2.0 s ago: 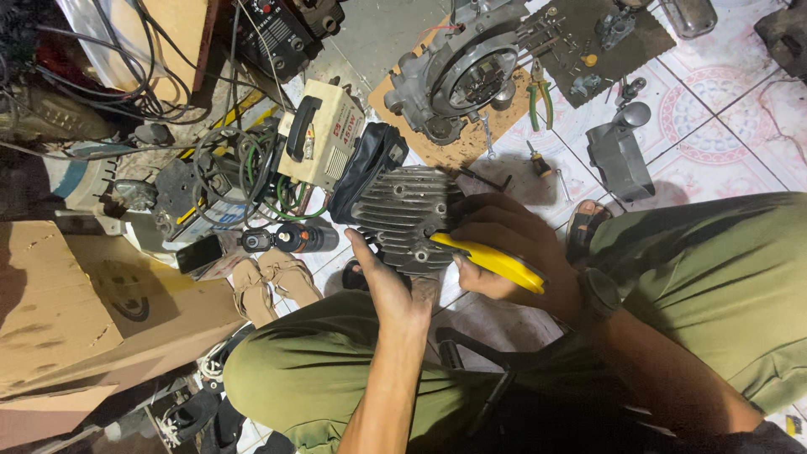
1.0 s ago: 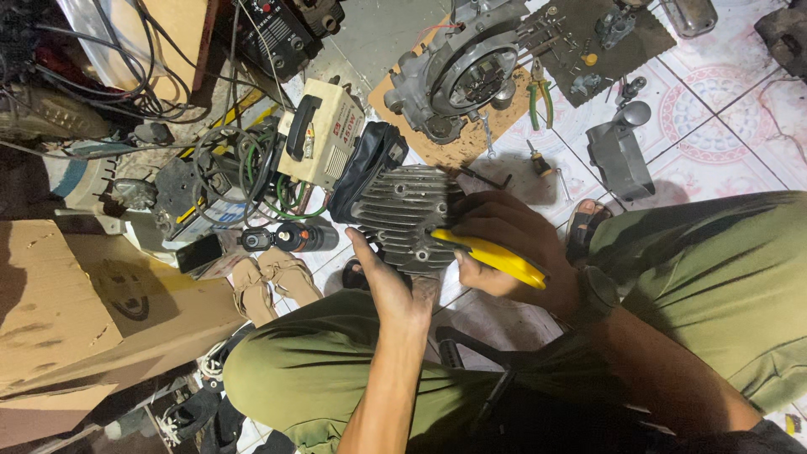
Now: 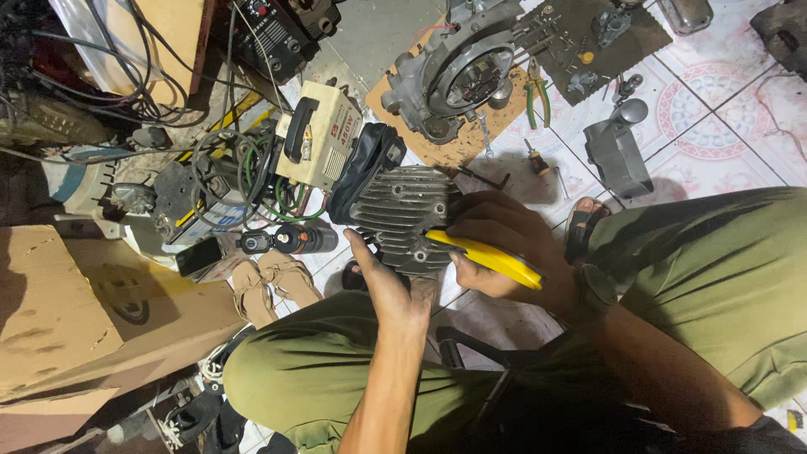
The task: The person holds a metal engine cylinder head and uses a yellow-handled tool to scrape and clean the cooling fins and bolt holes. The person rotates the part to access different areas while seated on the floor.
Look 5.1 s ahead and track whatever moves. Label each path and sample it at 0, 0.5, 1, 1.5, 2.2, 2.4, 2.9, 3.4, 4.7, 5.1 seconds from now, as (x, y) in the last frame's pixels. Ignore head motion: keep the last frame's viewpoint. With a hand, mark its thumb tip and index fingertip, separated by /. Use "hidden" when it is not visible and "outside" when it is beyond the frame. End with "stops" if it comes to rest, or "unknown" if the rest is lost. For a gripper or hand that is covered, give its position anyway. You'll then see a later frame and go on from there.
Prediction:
left hand: (351, 219)/(362, 250) (348, 224)/(391, 212) (347, 215)/(367, 238) (347, 218)/(365, 248) (346, 217)/(371, 241) (346, 217)/(371, 242) (349, 215)/(370, 245) (350, 216)/(378, 239) stops

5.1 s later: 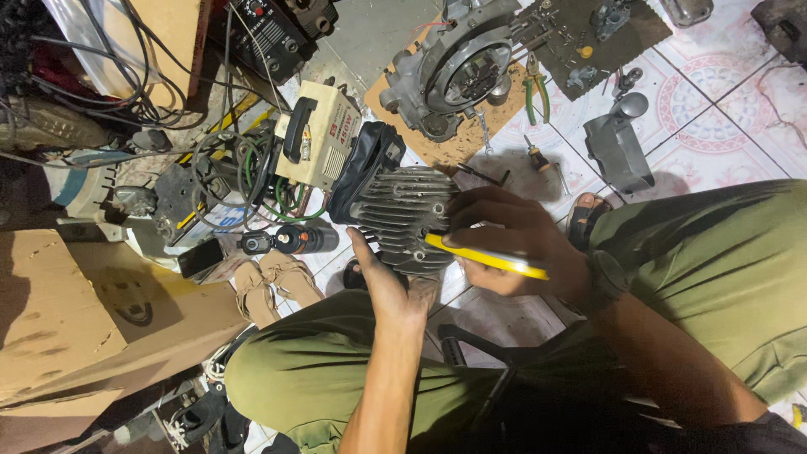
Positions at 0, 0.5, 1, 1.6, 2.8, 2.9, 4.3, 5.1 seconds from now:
left hand: (349, 212)/(376, 241) (347, 216)/(385, 229) (346, 221)/(396, 220) (344, 210)/(377, 237) (346, 213)/(371, 239) (345, 212)/(367, 240) (341, 230)/(374, 206) (339, 233)/(367, 210)

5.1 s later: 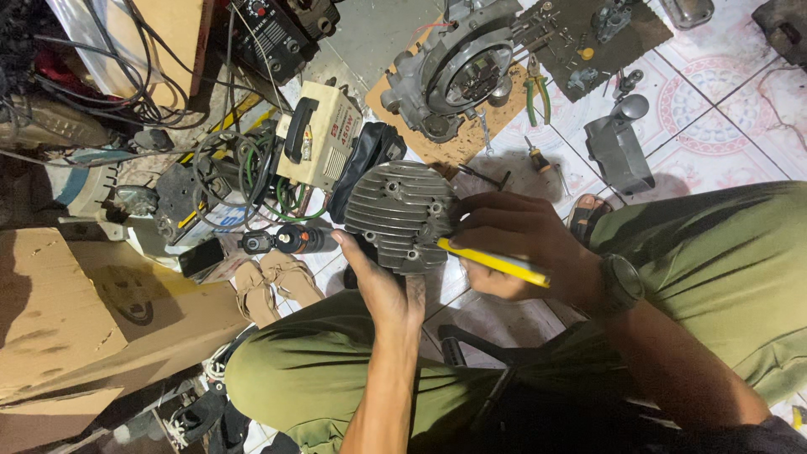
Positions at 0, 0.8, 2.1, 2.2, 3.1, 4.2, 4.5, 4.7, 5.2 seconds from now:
yellow utility knife: (493, 262) (492, 257) (491, 257) (493, 256) (491, 259) (490, 256) (488, 254) (505, 252) (511, 260)
right hand: (461, 258)/(451, 258) (458, 259)/(450, 255) (455, 255)/(450, 243) (455, 255)/(450, 243) (451, 254)/(449, 244) (447, 253)/(450, 244) (453, 251)/(452, 241) (464, 247)/(459, 242) (480, 264)/(460, 258)

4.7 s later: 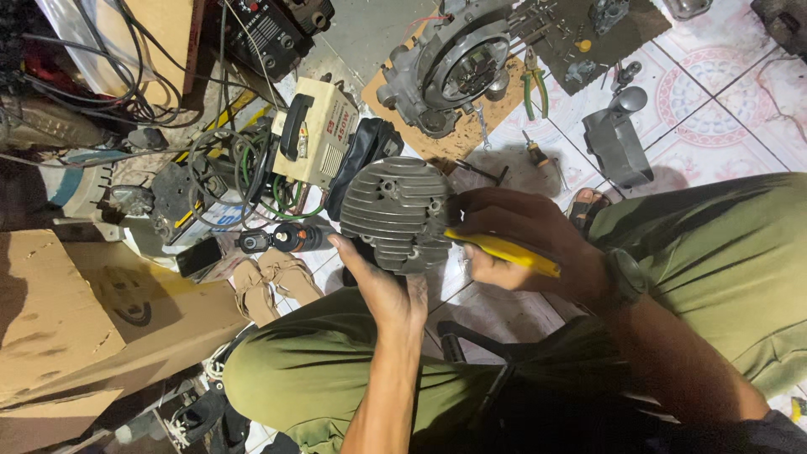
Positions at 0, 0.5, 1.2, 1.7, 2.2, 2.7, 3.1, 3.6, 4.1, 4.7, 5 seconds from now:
finned metal cylinder head: (397, 214) (396, 216) (387, 215) (383, 219) (385, 215) (385, 212) (400, 238) (423, 260) (419, 264) stops
yellow utility knife: (503, 250) (508, 258) (496, 256) (510, 246) (516, 247) (509, 237) (580, 224) (565, 271) (505, 287) (498, 290) (498, 291)
left hand: (340, 239)/(363, 207) (336, 233)/(362, 205) (323, 230)/(355, 203) (320, 232)/(353, 207) (319, 230)/(360, 205) (319, 230)/(358, 206) (341, 267)/(370, 229) (365, 281)/(404, 243) (364, 280)/(403, 241) (364, 279)/(411, 245) (364, 278)/(410, 245)
right hand: (461, 245)/(456, 240) (478, 261)/(457, 256) (476, 260)/(457, 250) (486, 249)/(469, 241) (483, 240)/(476, 242) (477, 239)/(473, 235) (541, 226)/(529, 205) (510, 270)/(500, 260) (468, 292)/(469, 274) (464, 293)/(463, 280) (465, 292)/(463, 280)

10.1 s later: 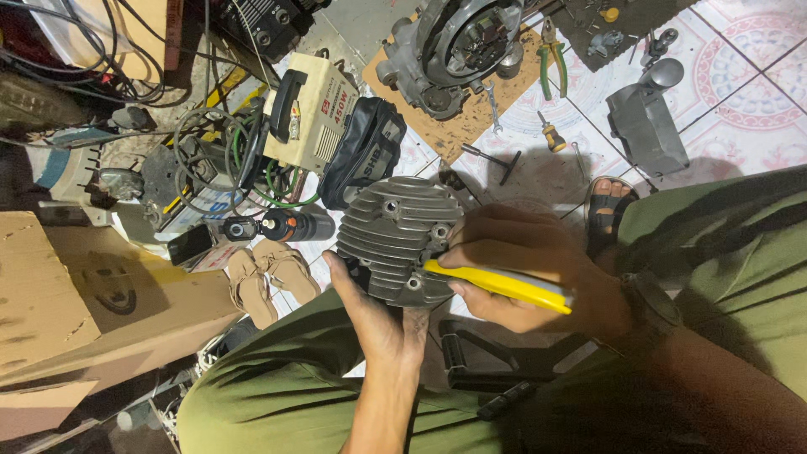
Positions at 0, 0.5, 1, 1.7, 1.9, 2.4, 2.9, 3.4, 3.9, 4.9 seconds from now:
finned metal cylinder head: (398, 241) (397, 241) (399, 240) (384, 228) (404, 218) (479, 194) (471, 197) (459, 199) (457, 200) (453, 203)
yellow utility knife: (499, 284) (499, 284) (500, 282) (492, 261) (525, 258) (632, 252) (598, 271) (589, 276) (593, 278) (581, 269)
left hand: (331, 261)/(384, 220) (329, 262)/(386, 220) (331, 260)/(383, 219) (317, 245)/(377, 209) (341, 225)/(390, 191) (408, 181)/(457, 157) (397, 186)/(445, 162) (387, 192)/(430, 166) (384, 197)/(425, 168) (381, 197)/(423, 167)
right hand: (457, 281)/(447, 270) (457, 288)/(446, 272) (458, 284)/(448, 271) (442, 268)/(443, 241) (477, 263)/(474, 242) (569, 250)/(577, 222) (534, 261)/(541, 242) (526, 267)/(528, 248) (527, 264)/(528, 249) (522, 267)/(522, 244)

